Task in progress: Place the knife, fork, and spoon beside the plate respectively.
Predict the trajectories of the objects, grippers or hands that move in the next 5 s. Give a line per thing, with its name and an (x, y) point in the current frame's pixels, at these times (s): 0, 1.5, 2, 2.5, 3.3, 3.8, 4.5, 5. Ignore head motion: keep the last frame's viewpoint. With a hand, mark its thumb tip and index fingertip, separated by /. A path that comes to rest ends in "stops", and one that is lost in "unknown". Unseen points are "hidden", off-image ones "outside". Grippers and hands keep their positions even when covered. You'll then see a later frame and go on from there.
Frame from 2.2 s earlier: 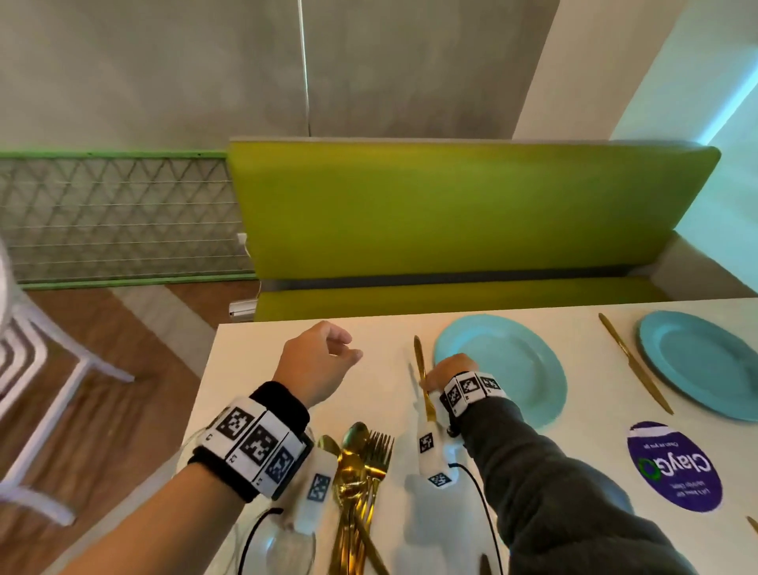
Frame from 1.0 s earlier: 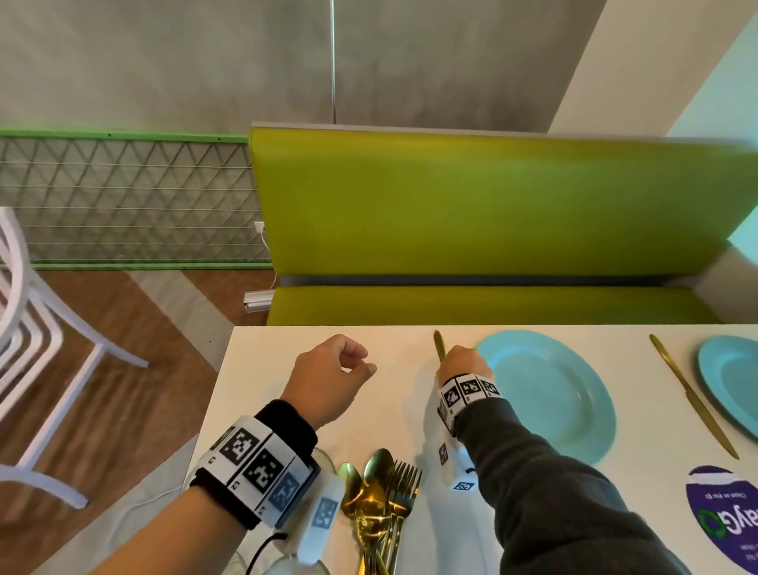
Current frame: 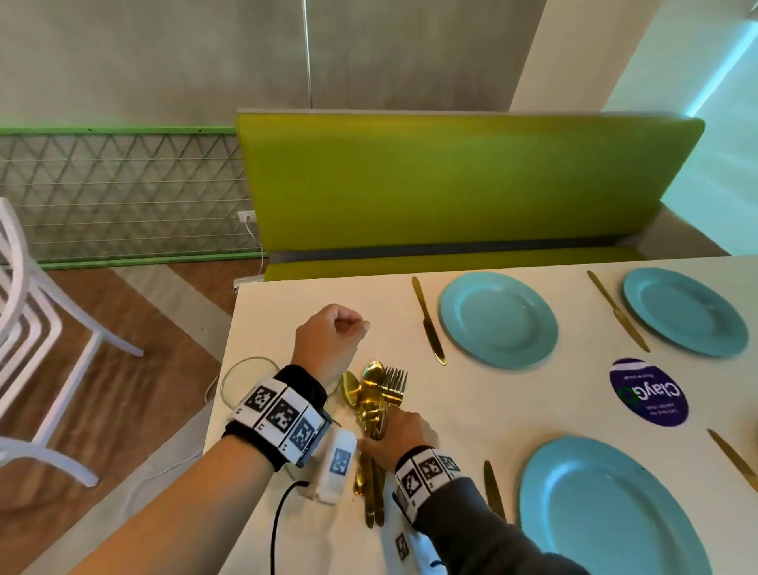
bunch of gold spoons and forks: (373, 429) (452, 384) (467, 384) (491, 390) (520, 392) (530, 379) (530, 383) (586, 394)
gold spoon: hidden hidden hidden (558, 380) (639, 419) (734, 524) (693, 512) (690, 509)
left hand: (365, 319)/(363, 320) (472, 383)/(492, 389) (495, 383)/(512, 396) (528, 385)/(543, 411) (575, 407)/(584, 431) (601, 391)/(615, 407) (607, 397)/(623, 412) (680, 419)/(693, 443)
right hand: (358, 438)/(381, 428) (454, 401)/(449, 407) (484, 407)/(487, 412) (543, 367)/(550, 371) (629, 420)/(631, 424) (726, 530)/(741, 535) (691, 514)/(693, 510) (707, 422)/(688, 431)

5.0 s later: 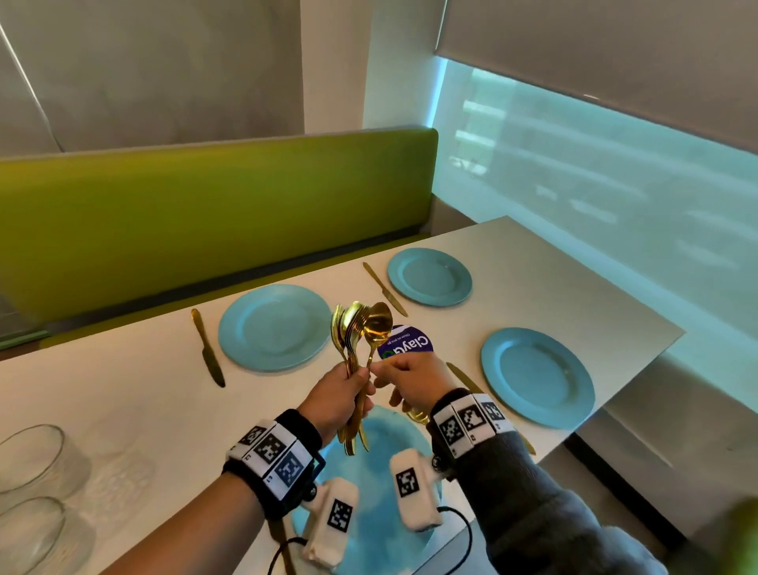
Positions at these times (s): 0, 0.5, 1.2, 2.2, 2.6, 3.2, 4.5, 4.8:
bunch of gold spoons and forks: (354, 368) (377, 341) (475, 311) (458, 303) (430, 299) (366, 341) (325, 418) (195, 439)
gold spoon: (370, 362) (458, 330) (590, 347) (577, 348) stops
gold fork: hidden hidden hidden hidden (437, 303) (479, 415) (480, 404) (480, 404)
gold fork: hidden hidden hidden hidden hidden hidden (340, 413) (307, 482)
left hand: (363, 366)/(370, 381) (387, 339)/(395, 347) (476, 313)/(490, 315) (465, 302)/(473, 303) (441, 300)/(456, 301) (374, 341)/(381, 342) (335, 418)/(345, 417) (213, 442)/(217, 446)
right hand: (374, 362)/(371, 373) (455, 330)/(457, 335) (590, 351)/(589, 354) (505, 290)/(499, 290) (437, 301)/(441, 308) (479, 409)/(485, 414) (336, 408)/(341, 418) (280, 488)/(282, 507)

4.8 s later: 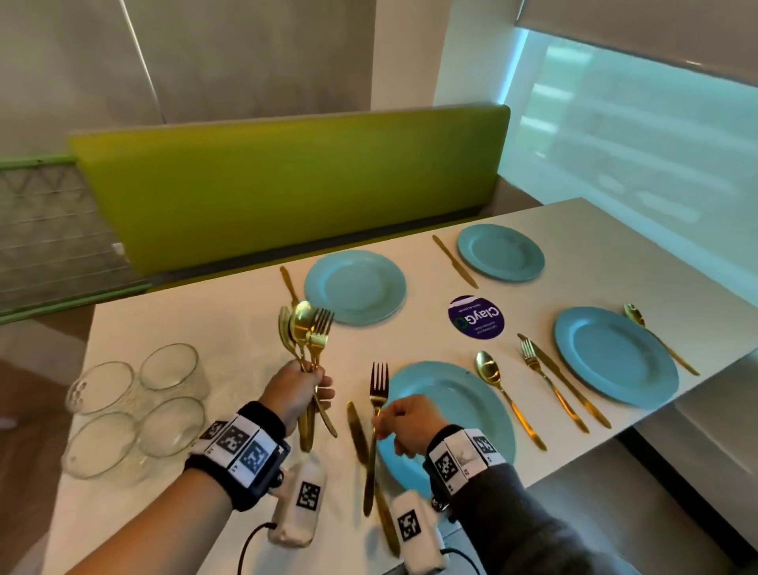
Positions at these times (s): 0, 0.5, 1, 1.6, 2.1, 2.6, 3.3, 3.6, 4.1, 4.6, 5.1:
bunch of gold spoons and forks: (307, 365) (253, 398) (263, 387) (249, 312) (188, 279) (178, 288) (204, 287) (275, 291) (377, 286) (362, 238) (353, 255)
gold fork: (374, 432) (364, 462) (363, 460) (363, 460) (363, 460) (363, 460) (363, 460) (363, 460) hidden hidden hidden
gold fork: hidden hidden hidden (264, 345) (276, 295) stops
gold fork: hidden hidden hidden hidden hidden hidden (222, 279) (303, 280) (400, 300) (439, 266) (437, 270)
left hand: (319, 371)/(325, 373) (265, 403)/(271, 405) (271, 393)/(278, 393) (261, 329)/(269, 324) (197, 281)/(205, 277) (187, 294)/(193, 288) (209, 287)/(225, 286) (286, 295)/(306, 294) (384, 295)/(401, 296) (368, 236)/(373, 239) (353, 259)/(363, 256)
right hand: (374, 418)/(379, 431) (343, 468)/(363, 455) (311, 393)/(306, 384) (285, 325)/(274, 329) (282, 287)/(280, 289) (280, 302)/(290, 301) (227, 266)/(221, 268) (282, 292)/(282, 296) (396, 290)/(381, 287) (444, 255)/(440, 257) (441, 262)/(444, 265)

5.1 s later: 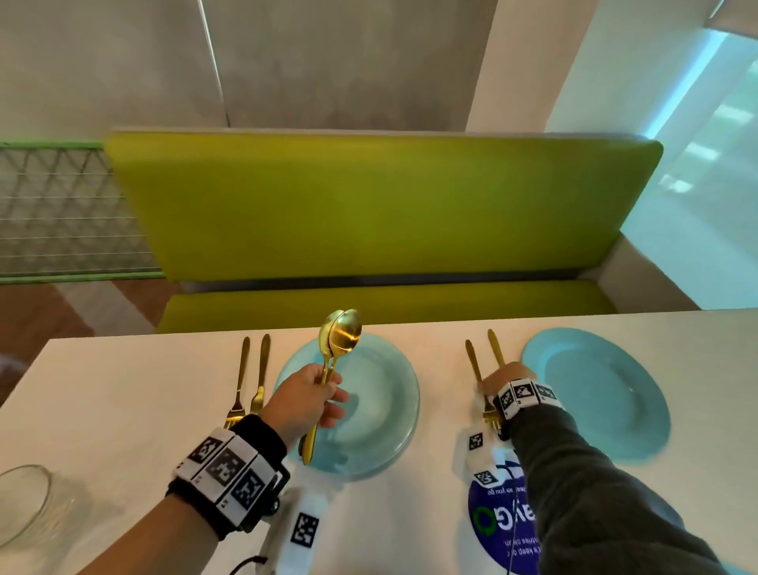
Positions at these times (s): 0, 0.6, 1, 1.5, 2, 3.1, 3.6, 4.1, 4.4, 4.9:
bunch of gold spoons and forks: (328, 376) (338, 379) (351, 388) hidden hidden hidden hidden hidden hidden hidden
gold fork: (481, 384) (487, 367) (491, 376) stops
gold spoon: hidden hidden (371, 375) (386, 413) (438, 382) (432, 371) stops
gold spoon: hidden hidden hidden (347, 382) (322, 382) (372, 554) outside (729, 458) (687, 417) (675, 407)
left hand: (328, 381)/(342, 383) (336, 383)/(352, 384) (351, 389)/(365, 392) (347, 390)/(358, 380) (322, 390)/(337, 384) outside/(372, 503) outside/(465, 496) (531, 432)/(505, 402) (548, 402)/(529, 381) (554, 387)/(538, 371)
right hand: (484, 386)/(490, 388) (489, 376)/(501, 385) (387, 367)/(377, 362) (392, 405)/(378, 402) (434, 384)/(434, 383) (389, 533)/(377, 512) outside/(486, 569) (720, 501)/(720, 454) (696, 440)/(697, 434) (693, 421)/(676, 415)

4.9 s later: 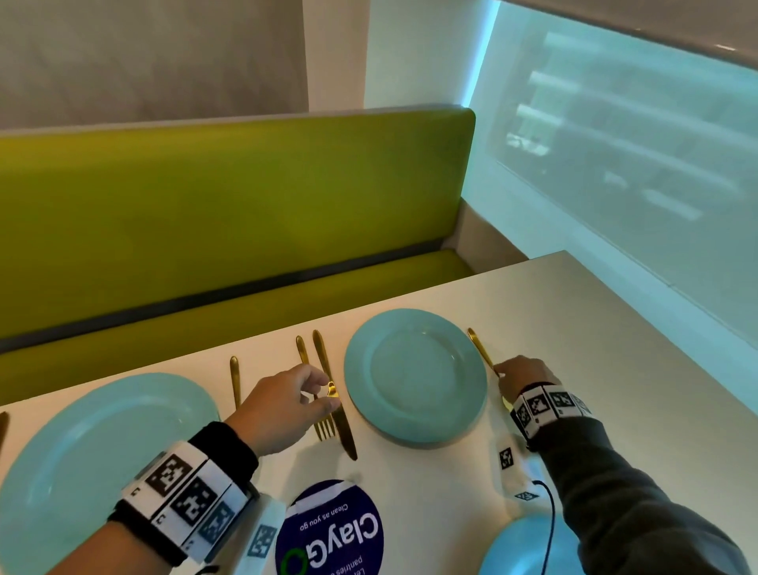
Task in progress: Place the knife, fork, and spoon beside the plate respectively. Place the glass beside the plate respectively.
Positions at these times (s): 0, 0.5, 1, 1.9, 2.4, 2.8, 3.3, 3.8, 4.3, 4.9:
gold spoon: (491, 365) (471, 332) (468, 326) (469, 338) stops
left hand: (341, 391)/(332, 375) (322, 400)/(314, 385) (319, 407)/(310, 390) outside unknown
right hand: (506, 375)/(496, 372) (482, 356)/(474, 339) (486, 336)/(472, 315) outside outside outside outside outside outside unknown

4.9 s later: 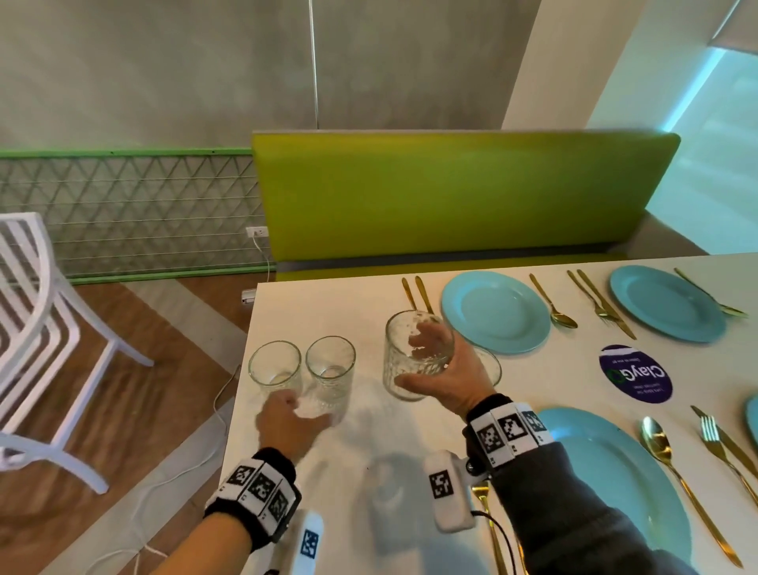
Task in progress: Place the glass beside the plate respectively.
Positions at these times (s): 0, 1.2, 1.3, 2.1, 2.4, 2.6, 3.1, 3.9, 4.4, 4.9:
clear textured glass: (416, 353) (610, 361) stops
clear textured glass: (277, 370) (440, 259) (463, 261) (400, 277) (303, 290) (269, 300) (308, 259) (731, 302) (700, 347) (685, 353)
clear textured glass: (330, 365) (330, 365) (330, 365) (330, 365) (330, 365) (331, 364) (378, 318) outside outside outside
left hand: (337, 416)/(297, 391) (464, 283)/(419, 244) (483, 286)/(444, 247) (422, 300)/(386, 257) (333, 313)/(293, 271) (304, 324)/(258, 283) (341, 283)/(301, 241) (757, 329)/(702, 286) (724, 371)/(665, 336) (703, 382)/(657, 341)
right hand: (393, 383)/(414, 328) (585, 365)/(624, 353) (585, 364)/(622, 354) (477, 333)/(492, 291) (330, 399)/(364, 350) (317, 395)/(350, 349) (358, 345)/(387, 307) outside outside outside

